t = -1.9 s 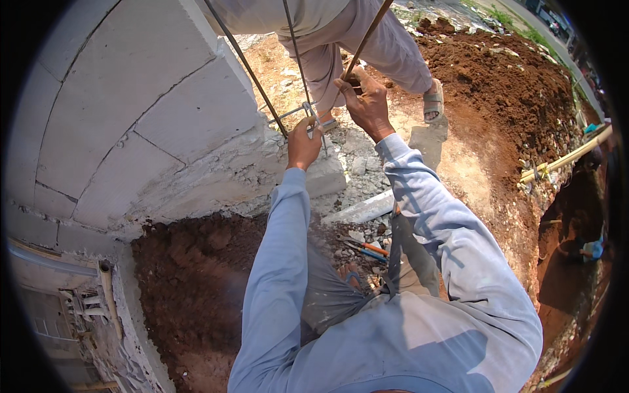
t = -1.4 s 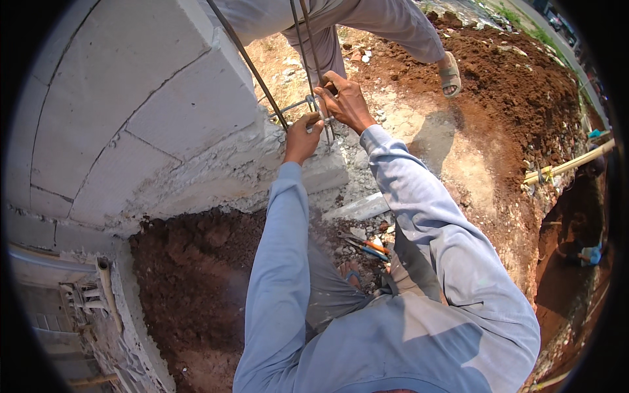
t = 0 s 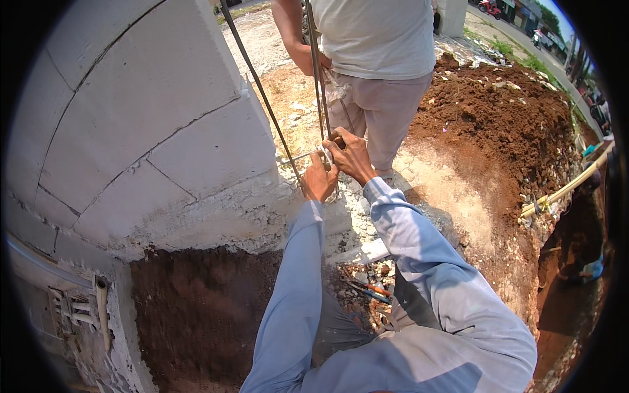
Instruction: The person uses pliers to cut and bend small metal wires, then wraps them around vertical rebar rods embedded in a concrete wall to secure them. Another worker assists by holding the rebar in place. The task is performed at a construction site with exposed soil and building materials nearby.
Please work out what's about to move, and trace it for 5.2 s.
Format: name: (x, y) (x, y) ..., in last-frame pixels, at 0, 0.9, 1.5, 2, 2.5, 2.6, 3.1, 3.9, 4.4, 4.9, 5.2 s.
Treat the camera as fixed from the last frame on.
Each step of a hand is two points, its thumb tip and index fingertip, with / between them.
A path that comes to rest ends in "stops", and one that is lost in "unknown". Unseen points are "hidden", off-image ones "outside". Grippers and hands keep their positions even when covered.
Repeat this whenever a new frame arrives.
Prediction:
bent steel rebar rod: (319, 79) (415, 79) (354, 99) (307, 149) hidden hidden hidden hidden hidden hidden hidden
bundle of thin tie wire: hidden hidden (531, 116) (531, 147) (431, 196) (398, 217) (352, 270) (380, 259) (329, 276) (169, 322) (166, 346)
left hand: (336, 163)/(320, 154) (334, 162)/(330, 159) (344, 151)/(342, 150) (384, 190)/(386, 184) (344, 222)/(357, 226) (349, 224)/(378, 235) (322, 252)/(333, 252) (384, 269)/(397, 266) (316, 282)/(336, 299) (150, 374)/(167, 379) (143, 384)/(158, 391)
right hand: (323, 142)/(331, 138) (413, 103)/(408, 116) (536, 196)/(522, 212) (533, 218)/(520, 233) (447, 239)/(450, 249) (415, 251)/(420, 257) (371, 276)/(367, 262) (390, 274)/(392, 271) (451, 191)/(449, 194) (490, 159)/(484, 160) (504, 180)/(498, 185)

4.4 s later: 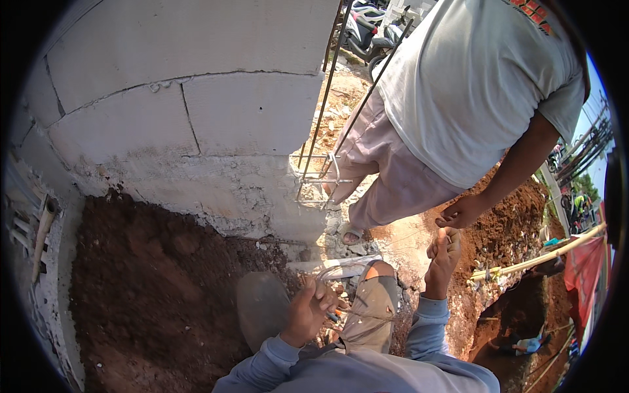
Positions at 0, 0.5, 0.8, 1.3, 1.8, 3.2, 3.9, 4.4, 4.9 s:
bundle of thin tie wire: (329, 273) (124, 276) (105, 302) (123, 301) (100, 308) stops
single strand of tie wire: hidden hidden hidden hidden (358, 300) (274, 284) (278, 233) (250, 218) (249, 223)
left hand: (305, 279)/(319, 300) (84, 334)/(104, 345) (70, 340)/(85, 353) (70, 298)/(72, 306) (345, 290)/(376, 274) (201, 240)/(226, 241) (234, 160)/(263, 181) (207, 163)/(210, 150) (209, 164)/(217, 151)
right hand: (443, 231)/(440, 233) (475, 218)/(469, 217) (476, 240)/(470, 243) (469, 235)/(466, 243) (370, 306)/(381, 309) (341, 319)/(349, 334) (328, 282)/(325, 296) (321, 260)/(320, 271) (318, 281)/(312, 290)

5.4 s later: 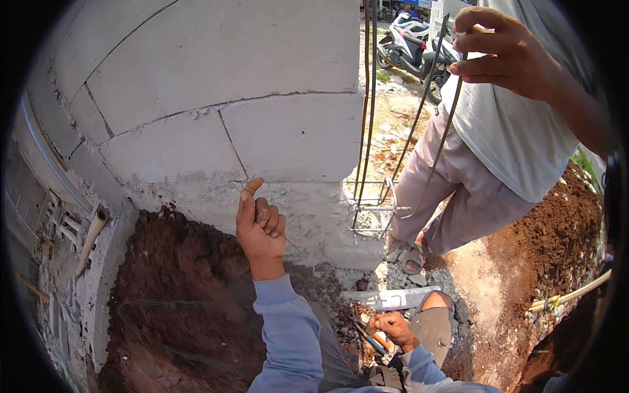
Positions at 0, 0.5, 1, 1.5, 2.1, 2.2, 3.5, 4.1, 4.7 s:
single strand of tie wire: (293, 246) (285, 242) (278, 247) (279, 247) (408, 248) (412, 253) (375, 273) (357, 287) (360, 285)
left hand: (238, 194)/(257, 180) (235, 191)/(256, 181) (231, 196)/(245, 181) (226, 195)/(249, 183) (316, 184)/(329, 182) (358, 201)/(370, 212) (348, 201)/(359, 207) (325, 196)/(335, 205) (333, 206)/(352, 201)
right hand: (376, 324)/(371, 331) (381, 322)/(381, 305) (361, 339)/(362, 337) (384, 345)/(378, 355) (484, 271)/(470, 263) (465, 274)/(457, 260) (389, 309)/(372, 311) (371, 322)/(369, 326) (369, 327)/(373, 303)

